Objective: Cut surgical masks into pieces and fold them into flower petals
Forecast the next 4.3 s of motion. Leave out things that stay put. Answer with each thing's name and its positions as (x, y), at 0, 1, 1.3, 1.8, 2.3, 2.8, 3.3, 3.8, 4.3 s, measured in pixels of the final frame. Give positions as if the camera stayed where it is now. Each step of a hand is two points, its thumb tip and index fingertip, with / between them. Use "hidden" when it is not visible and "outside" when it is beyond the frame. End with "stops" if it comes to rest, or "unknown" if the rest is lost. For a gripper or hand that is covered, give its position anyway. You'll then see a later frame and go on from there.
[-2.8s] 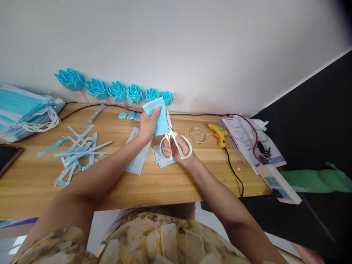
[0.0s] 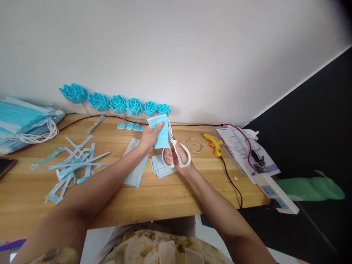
left hand: (165, 122)/(161, 127) (163, 119)/(161, 123) (163, 119)/(161, 124) (164, 120)/(161, 127) (166, 123)/(163, 130) (167, 123)/(163, 130) (166, 121)/(162, 127) (169, 125)/(168, 134) (169, 127)/(168, 134)
right hand: (177, 141)/(167, 136) (177, 140)/(167, 143) (176, 141)/(168, 141) (175, 136)/(167, 134) (176, 138)/(167, 135) (178, 139)/(168, 129) (176, 139)/(168, 130) (180, 136)/(169, 136) (181, 136)/(171, 134)

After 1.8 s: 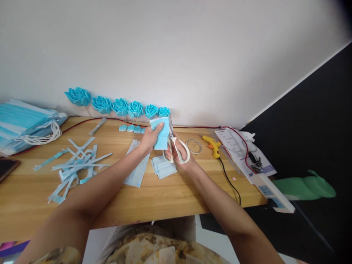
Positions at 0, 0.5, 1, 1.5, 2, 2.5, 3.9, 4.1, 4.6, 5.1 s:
white-handled scissors: (174, 141) (175, 141) (175, 142) (175, 141) (178, 140) (179, 140) hidden (180, 142) (180, 146) (180, 146)
blue mask piece: (161, 133) (162, 134) (163, 135) (162, 134) (165, 138) (165, 138) (160, 134) (159, 133) (168, 141) (175, 142)
left hand: (165, 122)/(162, 128) (167, 124)/(163, 132) (168, 125)/(164, 132) (166, 123)/(163, 129) (170, 127)/(169, 135) (170, 128)/(168, 135) (163, 123)/(160, 129) (163, 121)/(159, 127) (176, 133)/(170, 135) (178, 147)/(168, 148)

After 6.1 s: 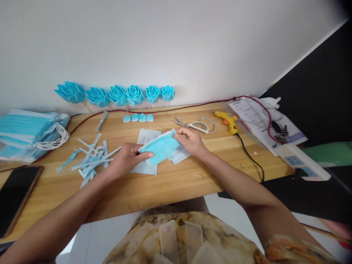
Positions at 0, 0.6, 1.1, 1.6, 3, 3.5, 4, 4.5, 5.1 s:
blue mask piece: (161, 147) (160, 146) (163, 147) (159, 146) (178, 125) (162, 131) (168, 141) stops
left hand: (153, 155)/(140, 161) (152, 147)/(140, 163) (155, 152)/(144, 160) (148, 145)/(134, 157) unknown
right hand: (173, 135)/(175, 139) (170, 138)/(173, 138) (172, 135)/(174, 141) (173, 134)/(174, 138) (185, 121)/(184, 121) (169, 144)/(165, 144) (173, 136)/(172, 137) stops

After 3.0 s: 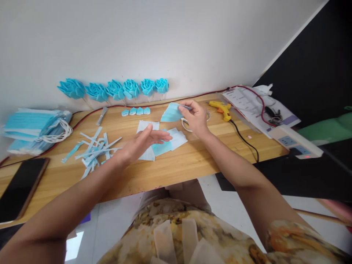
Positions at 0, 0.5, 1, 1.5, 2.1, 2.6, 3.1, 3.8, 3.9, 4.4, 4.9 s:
blue mask piece: (173, 112) (158, 117) (164, 127) (164, 127) (165, 127) (165, 127) (163, 128) (167, 125) (168, 123) (164, 121) (161, 121)
right hand: (179, 107)/(178, 108) (165, 128)/(162, 130) (168, 121)/(168, 123) (168, 121)/(168, 123) (168, 122)/(169, 124) (168, 122)/(168, 120) (167, 125)/(162, 120) (170, 118)/(165, 113) (171, 116)/(167, 112) (170, 120)/(164, 113) (169, 123)/(160, 114)

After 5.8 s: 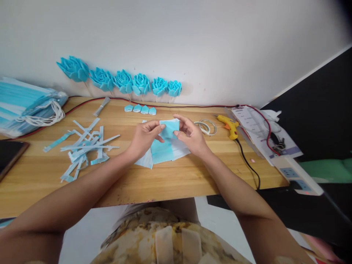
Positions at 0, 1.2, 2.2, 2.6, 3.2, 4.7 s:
left hand: (170, 126)/(163, 133) (171, 128)/(168, 132) (173, 129)/(167, 131) (170, 128)/(167, 129) (170, 127)/(169, 128) (173, 132)/(168, 136)
right hand: (172, 132)/(172, 116) (171, 133)/(168, 123) (171, 133)/(168, 123) (171, 132)/(169, 120) (174, 131)/(170, 117) (174, 130)/(172, 116)

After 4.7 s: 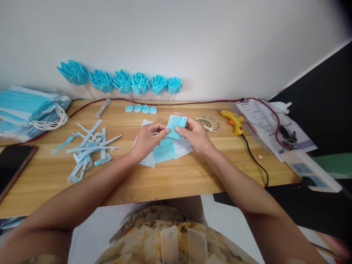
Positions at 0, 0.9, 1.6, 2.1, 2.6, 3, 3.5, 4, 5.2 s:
blue mask piece: (176, 127) (176, 127) (172, 128) (166, 127) (166, 127) (174, 129) (169, 129) (170, 129) (172, 130)
left hand: (174, 130)/(168, 134) (173, 130)/(168, 136) (172, 130)/(164, 136) (169, 126)/(162, 129) (168, 124)/(166, 125) (174, 130)/(169, 133) (171, 125)/(165, 130) (172, 127)/(167, 131) (168, 122)/(164, 129)
right hand: (174, 128)/(172, 114) (174, 128)/(173, 114) (172, 132)/(169, 117) (174, 130)/(169, 116) (174, 131)/(169, 115) (168, 135)/(165, 120) (173, 128)/(179, 133) (170, 133)/(174, 134) (172, 130)/(172, 129)

